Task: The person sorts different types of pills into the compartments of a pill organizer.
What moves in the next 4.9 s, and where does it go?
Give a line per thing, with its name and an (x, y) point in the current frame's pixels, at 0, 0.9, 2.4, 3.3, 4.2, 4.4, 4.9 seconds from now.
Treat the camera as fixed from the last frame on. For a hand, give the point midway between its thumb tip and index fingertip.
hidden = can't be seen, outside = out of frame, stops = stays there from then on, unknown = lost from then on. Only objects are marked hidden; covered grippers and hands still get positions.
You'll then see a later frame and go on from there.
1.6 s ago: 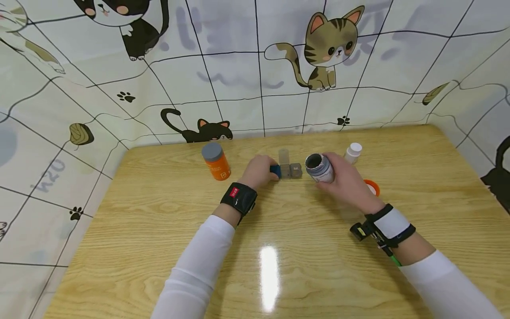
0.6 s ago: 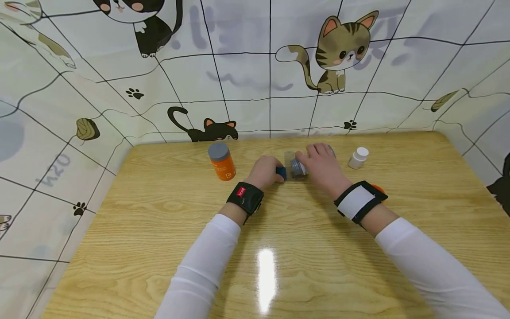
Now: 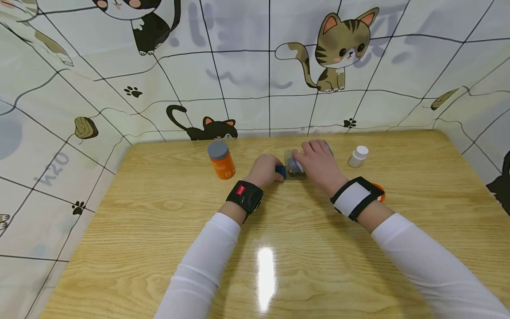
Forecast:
large pill bottle with white and yellow label: (300, 162) (300, 162) (299, 161) (303, 192) (303, 198) (306, 197) (336, 185)
right hand: (304, 156) (303, 156) (304, 156) (304, 191) (304, 196) (307, 196) (337, 185)

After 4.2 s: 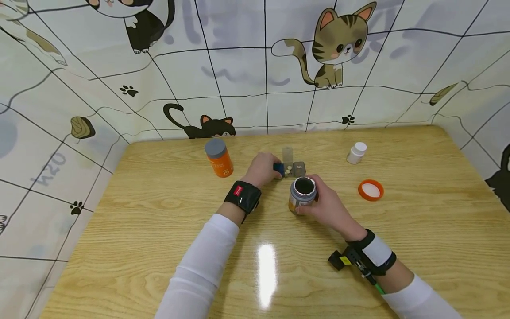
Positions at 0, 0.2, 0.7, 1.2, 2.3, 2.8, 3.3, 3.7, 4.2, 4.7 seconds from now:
large pill bottle with white and yellow label: (301, 196) (304, 195) (334, 183) (345, 183) (345, 185) (347, 187) (340, 189) (333, 186) (329, 187) (317, 191)
orange screw cap: (371, 190) (371, 190) (371, 190) (371, 190) (371, 190) (371, 190) (371, 190) (371, 190) (371, 189) (357, 182)
left hand: (285, 170) (285, 170) (286, 169) (285, 169) (287, 165) (351, 182) (352, 186) (344, 183) (340, 184) (327, 189)
right hand: (302, 194) (305, 194) (335, 183) (349, 181) (348, 184) (351, 185) (343, 191) (378, 184) (375, 191) (360, 185)

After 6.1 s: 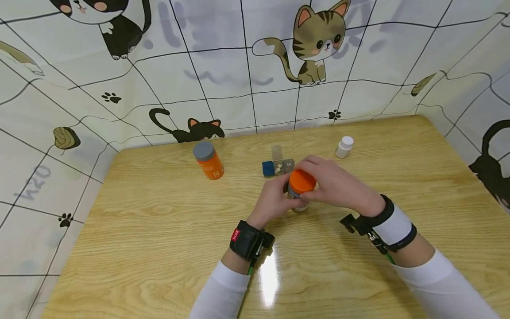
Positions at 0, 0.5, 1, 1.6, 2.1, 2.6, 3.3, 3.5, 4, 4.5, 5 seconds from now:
right hand: (301, 184) (301, 185) (302, 186) (309, 175) (302, 179) (308, 172) (302, 179) (304, 180) (304, 175) (300, 178) (308, 171)

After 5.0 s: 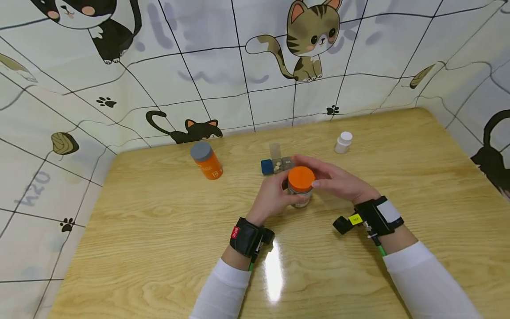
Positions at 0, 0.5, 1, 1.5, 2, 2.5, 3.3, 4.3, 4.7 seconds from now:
large pill bottle with white and yellow label: (300, 195) (300, 195) (300, 195) (300, 195) (300, 195) (300, 195) (300, 195) (301, 195) (351, 156)
orange screw cap: (301, 178) (302, 179) (301, 179) (301, 178) (301, 178) (301, 177) (301, 178) (302, 178) (361, 140)
left hand: (309, 187) (307, 186) (308, 187) (307, 186) (308, 187) (307, 186) (307, 185) (307, 186) (295, 179)
right hand: (305, 169) (302, 179) (303, 169) (297, 176) (307, 165) (300, 179) (300, 176) (302, 178) (357, 140)

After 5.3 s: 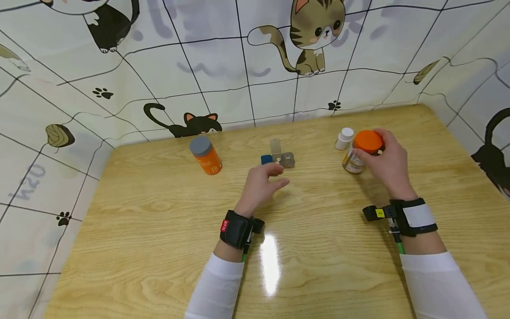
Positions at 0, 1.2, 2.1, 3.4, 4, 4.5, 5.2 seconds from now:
blue and gray pill organizer: (278, 160) (277, 161) (276, 160) (275, 160) (270, 160) stops
left hand: (289, 175) (273, 161) (273, 161) (271, 162) (269, 162) stops
right hand: (368, 139) (281, 134) (283, 164) (281, 170) (271, 166) stops

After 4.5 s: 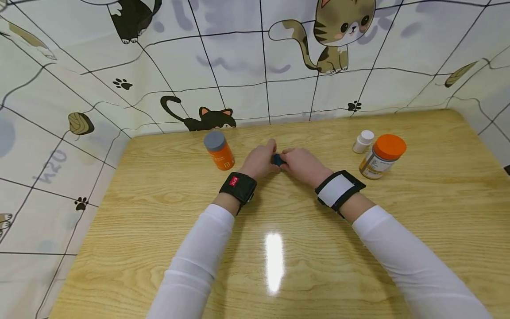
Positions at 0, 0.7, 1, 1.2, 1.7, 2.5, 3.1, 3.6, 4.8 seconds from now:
right hand: (285, 165) (285, 164) (285, 164) (284, 162) (289, 164) (288, 164) (290, 157) (293, 151) (298, 149)

